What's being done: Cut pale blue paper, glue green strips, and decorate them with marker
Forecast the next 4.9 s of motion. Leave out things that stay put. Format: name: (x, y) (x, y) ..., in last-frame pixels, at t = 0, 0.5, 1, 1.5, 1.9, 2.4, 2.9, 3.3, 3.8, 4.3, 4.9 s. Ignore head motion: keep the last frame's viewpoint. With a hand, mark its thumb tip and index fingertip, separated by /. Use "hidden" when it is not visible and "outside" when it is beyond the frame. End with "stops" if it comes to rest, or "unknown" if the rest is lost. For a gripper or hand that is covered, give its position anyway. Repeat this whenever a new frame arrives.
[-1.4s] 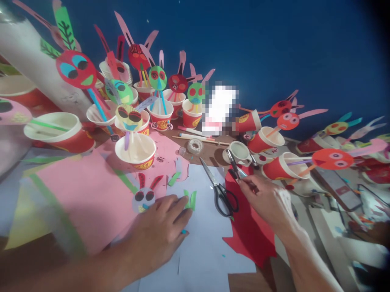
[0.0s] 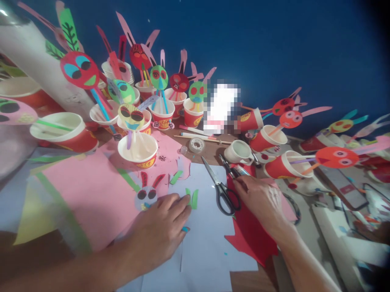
green paper strip: (188, 194) (188, 194) (188, 194) (188, 194) (188, 194) (182, 198) (174, 198) stops
short blue straw: (185, 230) (185, 229) (185, 230) (183, 231) (184, 232) (180, 235) (181, 239) (179, 234) (178, 231) (178, 231) (174, 230)
thin black and silver pen: (227, 167) (232, 180) stops
left hand: (187, 227)/(192, 213) (188, 228)/(192, 213) (186, 229)/(190, 212) (186, 229)/(189, 212) (187, 231)/(190, 209) (182, 232)/(181, 213) (183, 236)/(183, 218) (176, 231)/(176, 225) (175, 227)/(175, 225) (174, 226)/(174, 225) (175, 217)/(179, 219)
right hand: (237, 181)/(239, 183) (236, 182)/(238, 183) (228, 185)/(228, 188) (231, 187)/(227, 186) (208, 204)/(196, 202) (211, 199)/(202, 201) (189, 175)/(184, 175) (178, 173)/(176, 174) (180, 174)/(175, 173) (179, 175)/(176, 173) (180, 176)/(177, 178)

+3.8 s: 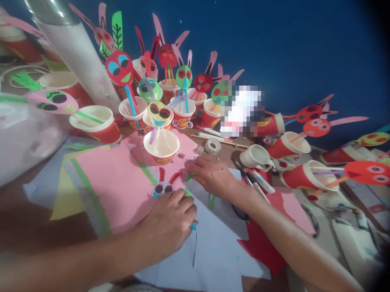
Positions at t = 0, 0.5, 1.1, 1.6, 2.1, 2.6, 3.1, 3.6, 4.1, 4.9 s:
green paper strip: (190, 176) (190, 176) (194, 174) (211, 196) (202, 213) (207, 201) (203, 205) (202, 202) (204, 200) (204, 196)
short blue straw: (193, 227) (193, 227) (192, 225) (180, 206) (185, 212) (184, 211) (195, 251) (195, 252) (195, 249) (195, 248)
left hand: (190, 223)/(190, 221) (190, 222)/(189, 221) (192, 213)/(195, 216) (204, 206)/(200, 209) (194, 216)/(194, 219) (198, 205)/(202, 204) (184, 227)/(196, 235) (184, 236)/(194, 236) (187, 230)/(204, 222) (197, 229)/(203, 216)
right hand: (196, 172)/(191, 171) (195, 173)/(192, 171) (200, 174)/(197, 176) (212, 200)/(209, 201) (203, 209)/(206, 209) (215, 203)/(211, 204) (208, 205)/(198, 203) (218, 198)/(205, 196) (215, 200)/(205, 197) (223, 211)/(212, 208)

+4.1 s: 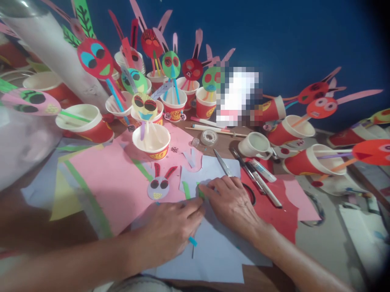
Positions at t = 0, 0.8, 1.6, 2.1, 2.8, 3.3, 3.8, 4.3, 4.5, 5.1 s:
white marker pen: (266, 188) (266, 188) (266, 188) (266, 188) (266, 188) (266, 188) (258, 174) (238, 204) (227, 221) (214, 219)
black marker cap: (250, 167) (250, 167) (250, 167) (250, 167) (250, 167) (250, 167) (252, 167) (223, 202) (214, 224) (205, 220)
left hand: (184, 224)/(201, 215) (194, 222)/(201, 208) (189, 222)/(199, 217) unknown
right hand: (212, 192)/(201, 189) (220, 202)/(209, 201) (221, 201)/(211, 199) (224, 209)/(214, 206) (265, 182)/(257, 177) (262, 178)/(261, 177) (262, 178)/(263, 179) (244, 207)/(235, 201) (230, 221)/(225, 217) (217, 219)/(214, 217)

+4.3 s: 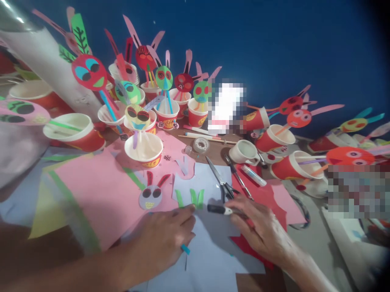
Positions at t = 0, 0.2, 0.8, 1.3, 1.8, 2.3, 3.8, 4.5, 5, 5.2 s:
white marker pen: (229, 211) (219, 229) (206, 228) (230, 227) (201, 258) (259, 186) (214, 220) (258, 179) (259, 188) (272, 174)
black marker cap: (216, 209) (206, 233) (198, 229) (220, 234) (187, 271) (246, 182) (208, 218) (224, 178) stops
short blue straw: (185, 249) (185, 248) (188, 250) (187, 250) (191, 243) (228, 167) (221, 165) stops
left hand: (189, 232)/(194, 224) (197, 249)/(192, 226) (193, 234)/(192, 227) (191, 233)/(190, 229) (189, 241)/(191, 231) (191, 232)/(190, 230) (191, 231)/(190, 230) (189, 230)/(189, 232) stops
right hand: (235, 214)/(227, 208) (222, 229)/(217, 226) (210, 227)/(208, 225) (225, 224)/(229, 228) (212, 252)/(208, 259) (252, 188)/(251, 187) (217, 221)/(206, 210) (258, 178)/(257, 170) (261, 192)/(252, 169) (265, 187)/(251, 184)

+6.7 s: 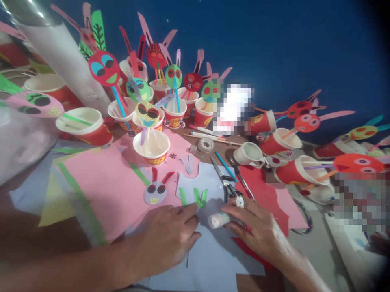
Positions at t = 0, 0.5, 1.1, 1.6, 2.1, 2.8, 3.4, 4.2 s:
white marker pen: (241, 207) (233, 209) (249, 217) (249, 217) (253, 215) (250, 212) (244, 221) (239, 140)
glue stick: (221, 219) (215, 223) (240, 210) (238, 210) (236, 206) (229, 210) (229, 214) (220, 147)
clear glue stick cap: (193, 148) (193, 148) (193, 148) (201, 167) (215, 198) (216, 207) (218, 211) hidden
left hand: (197, 234)/(195, 227) (187, 225)/(198, 222) (185, 184)/(199, 181) (192, 154)/(198, 155) (213, 198)/(213, 193) (217, 207)/(215, 204) (218, 211)/(218, 211) (208, 249)/(203, 259)
right hand: (230, 219)/(222, 211) (222, 225)/(217, 214) (241, 214)/(235, 205) (240, 214)/(235, 206) (241, 212)/(237, 202) (236, 215)/(231, 204) (230, 220)/(228, 212) (220, 151)/(231, 149)

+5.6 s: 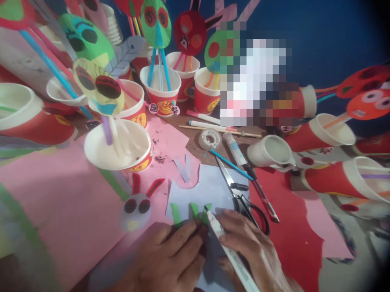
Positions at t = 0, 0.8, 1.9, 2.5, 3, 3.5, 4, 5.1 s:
white marker pen: (230, 252) (238, 245) (242, 243) (246, 249) (249, 247) (248, 241) (237, 244) (217, 234)
left hand: (212, 283)/(205, 256) (208, 284)/(205, 254) (201, 258)/(205, 251) (207, 266)/(205, 250) (199, 264)/(205, 254) unknown
right hand: (227, 247)/(219, 240) (225, 243)/(223, 224) (231, 228)/(229, 230) (231, 225)/(228, 224) (235, 235)/(237, 237) (232, 227)/(234, 227) (233, 243)/(228, 234) (206, 250)/(201, 231)

